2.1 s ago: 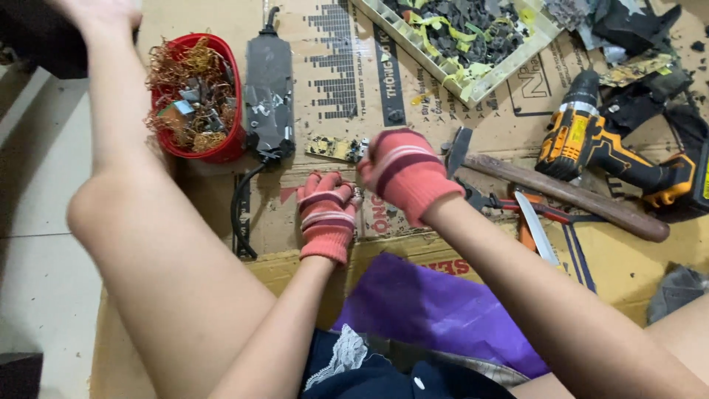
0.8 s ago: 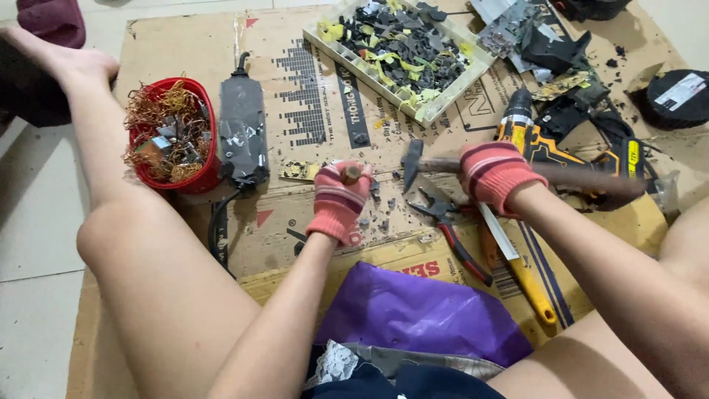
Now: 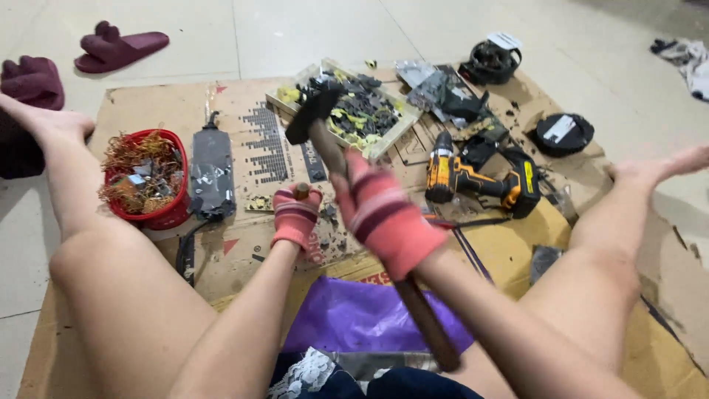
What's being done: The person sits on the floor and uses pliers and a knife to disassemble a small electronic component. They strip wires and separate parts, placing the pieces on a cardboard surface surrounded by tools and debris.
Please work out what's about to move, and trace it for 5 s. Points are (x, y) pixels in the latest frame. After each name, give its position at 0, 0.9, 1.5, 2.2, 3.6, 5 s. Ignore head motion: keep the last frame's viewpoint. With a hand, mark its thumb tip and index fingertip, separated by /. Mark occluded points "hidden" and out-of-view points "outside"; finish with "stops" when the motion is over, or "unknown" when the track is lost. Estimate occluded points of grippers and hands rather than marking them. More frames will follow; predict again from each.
hammer with wooden handle: (371, 216) (377, 210) (392, 236) (418, 250) stops
screwdriver with tape-wrapped handle: (300, 194) (293, 202) (259, 202) (214, 250) (266, 232) (265, 249)
small wire-wound coil component: hidden hidden hidden (290, 241) (306, 240) (305, 244)
left hand: (298, 184)/(297, 180) (312, 193)/(313, 197) (261, 205)/(259, 196) (197, 222)/(199, 239) (280, 216)/(273, 217) (269, 226)/(263, 234)
right hand: (332, 178)/(341, 166) (332, 178)/(336, 186) (333, 176)/(337, 194) (303, 248)/(310, 227) (306, 236)/(310, 238) (299, 246)/(303, 244)

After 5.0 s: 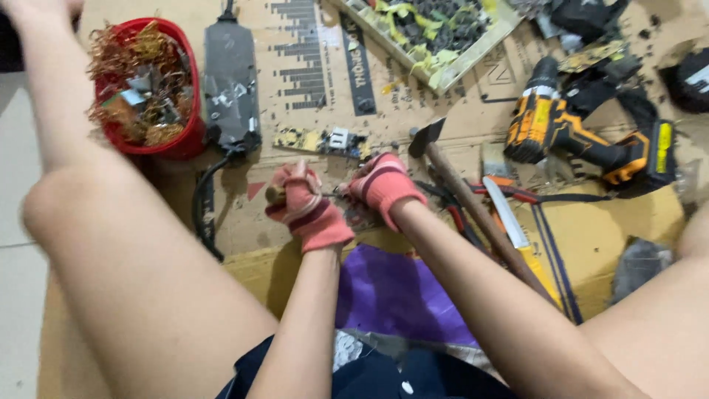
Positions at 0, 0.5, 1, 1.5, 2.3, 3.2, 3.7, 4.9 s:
screwdriver with tape-wrapped handle: (299, 195) (310, 197) (293, 190) (256, 181) (248, 180) (322, 173) stops
small wire-wound coil component: (346, 191) (346, 188) (351, 176) (294, 155) (368, 144) (398, 183) (399, 188) (375, 205)
left hand: (304, 167)/(297, 177) (315, 171)/(305, 184) (267, 172)/(278, 189) (224, 172)/(230, 185) (223, 148)/(243, 164) (406, 174)/(398, 193) (401, 173)/(391, 186) (373, 193)/(363, 195)
right hand: (338, 192)/(342, 188) (349, 190)/(349, 191) (396, 195)/(395, 188) (278, 167)/(285, 144) (351, 149)/(367, 152) (390, 192)/(399, 193) (408, 198)/(397, 196) (383, 218)/(377, 217)

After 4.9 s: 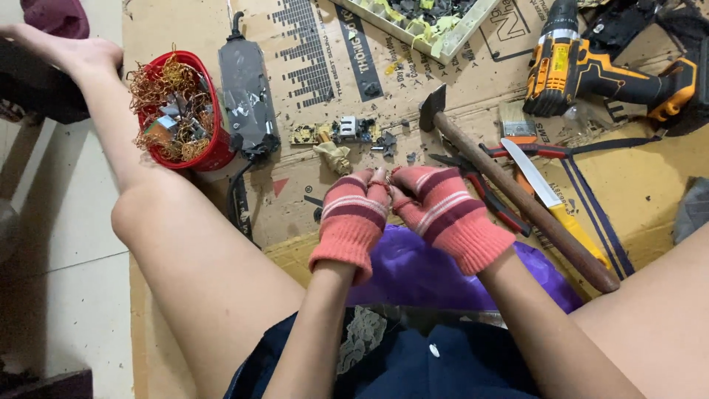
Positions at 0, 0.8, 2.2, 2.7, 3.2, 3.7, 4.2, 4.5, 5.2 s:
knife with yellow handle: (554, 206) (557, 202) (409, 188) (387, 182) (387, 184) (388, 180) (440, 180) (414, 173) (408, 177)
small wire-wound coil component: (389, 183) (356, 188) (389, 169) (377, 175) (375, 177) (375, 175) (365, 167) (371, 161) (384, 156)
left hand: (381, 170)/(377, 175) (345, 180)/(360, 201) (371, 169)/(390, 194) (369, 170)/(384, 186) (377, 171)/(383, 177) (386, 177)/(380, 172) (373, 172)/(384, 172) (363, 161)/(381, 168) (388, 161)/(387, 157)
right hand: (393, 192)/(389, 193) (532, 159)/(525, 156) (408, 201)/(398, 173) (384, 191)/(383, 167) (385, 192)/(383, 169) (391, 192)/(387, 169) (434, 159)/(420, 145) (430, 159)/(423, 141) (410, 188)/(398, 160)

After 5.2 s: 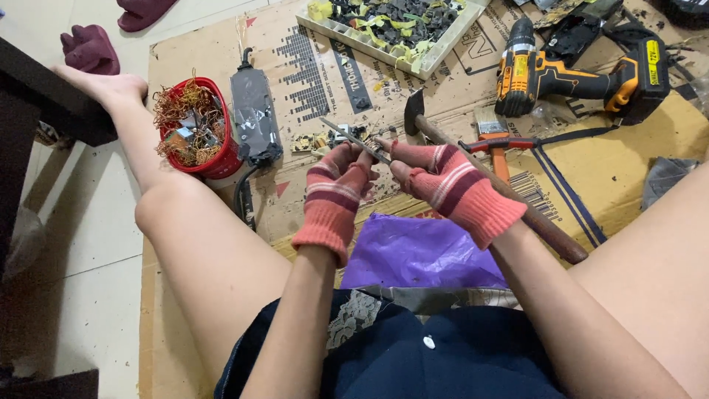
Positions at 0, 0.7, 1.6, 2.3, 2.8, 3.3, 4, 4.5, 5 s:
knife with yellow handle: (391, 162) (394, 159) (386, 156) (387, 158) (387, 158) (389, 170) (390, 169) (406, 172) (521, 179)
small wire-wound coil component: (371, 150) (377, 154) (373, 150) (376, 160) (376, 162) (382, 171) (383, 167) stops
left hand: (372, 149)/(373, 148) (389, 155)/(382, 149) (379, 150)/(368, 133) (376, 165)/(378, 163) (387, 170)/(386, 164) (389, 178)/(385, 170) (401, 188)/(392, 178) (384, 168)/(375, 161) (379, 155)/(376, 155)
right hand: (390, 165)/(380, 145) (393, 163)/(385, 144) (374, 157)/(374, 134) (382, 158)/(382, 142) (382, 160)/(382, 143) (395, 179)/(388, 163) (397, 177)/(390, 165) (405, 163)/(387, 155) (413, 156)/(421, 125)

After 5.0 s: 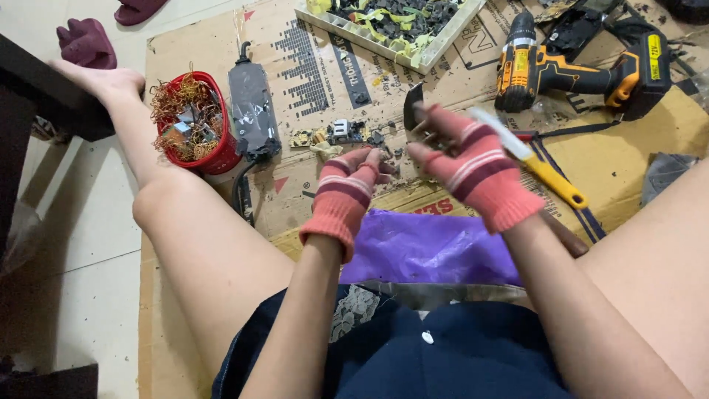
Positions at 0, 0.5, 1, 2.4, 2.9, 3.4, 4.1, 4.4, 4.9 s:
small wire-wound coil component: (384, 158) (401, 156) (410, 139) (415, 174) (409, 160) (408, 149) (418, 131) (387, 193) (428, 132)
left hand: (382, 150)/(379, 150) (390, 145)/(388, 141) (376, 139)/(375, 133) (344, 137)/(340, 140) (405, 144)/(404, 150) (401, 153)/(397, 157) (396, 151)/(390, 149) (354, 143)/(354, 137) (375, 132)/(390, 134)
right hand: (415, 152)/(424, 120) (405, 156)/(407, 154) (409, 138)/(410, 141) (423, 170)/(416, 172) (420, 156)/(411, 157) (423, 158)/(410, 143) (422, 139)/(418, 134) (400, 194)/(388, 185) (435, 129)/(437, 133)

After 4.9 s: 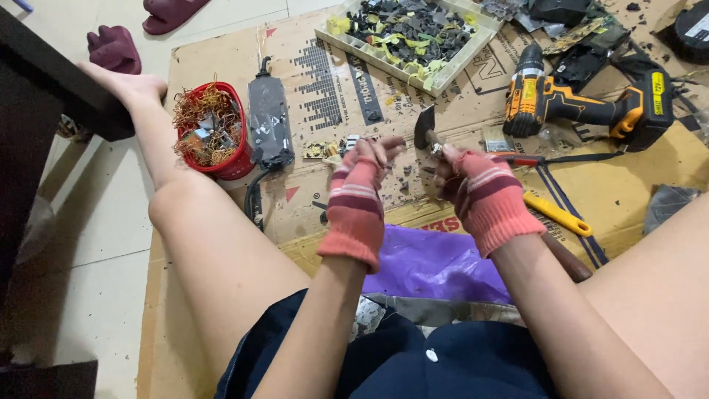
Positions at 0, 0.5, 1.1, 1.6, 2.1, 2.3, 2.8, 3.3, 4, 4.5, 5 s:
small wire-wound coil component: (436, 150) (415, 172) (418, 200) (427, 214) (425, 203) (419, 204) (398, 205) (427, 171) (403, 226) (428, 183) (464, 160)
left hand: (387, 147)/(401, 150) (409, 180)/(405, 163) (389, 176)/(398, 175) (395, 175)/(398, 181) (410, 194)/(415, 205) (384, 159)/(391, 173) (392, 179)/(399, 191) (371, 178)/(379, 184) (352, 139)/(348, 161) (429, 140)/(433, 168) (333, 145)/(336, 149)
right hand: (443, 148)/(445, 151) (421, 172)/(417, 169) (423, 202)/(417, 204) (413, 214)/(424, 212) (431, 207)/(427, 210) (418, 206)/(420, 207) (409, 201)/(397, 202) (429, 165)/(430, 173) (407, 225)/(413, 229) (433, 193)/(417, 190) (475, 161)/(465, 151)

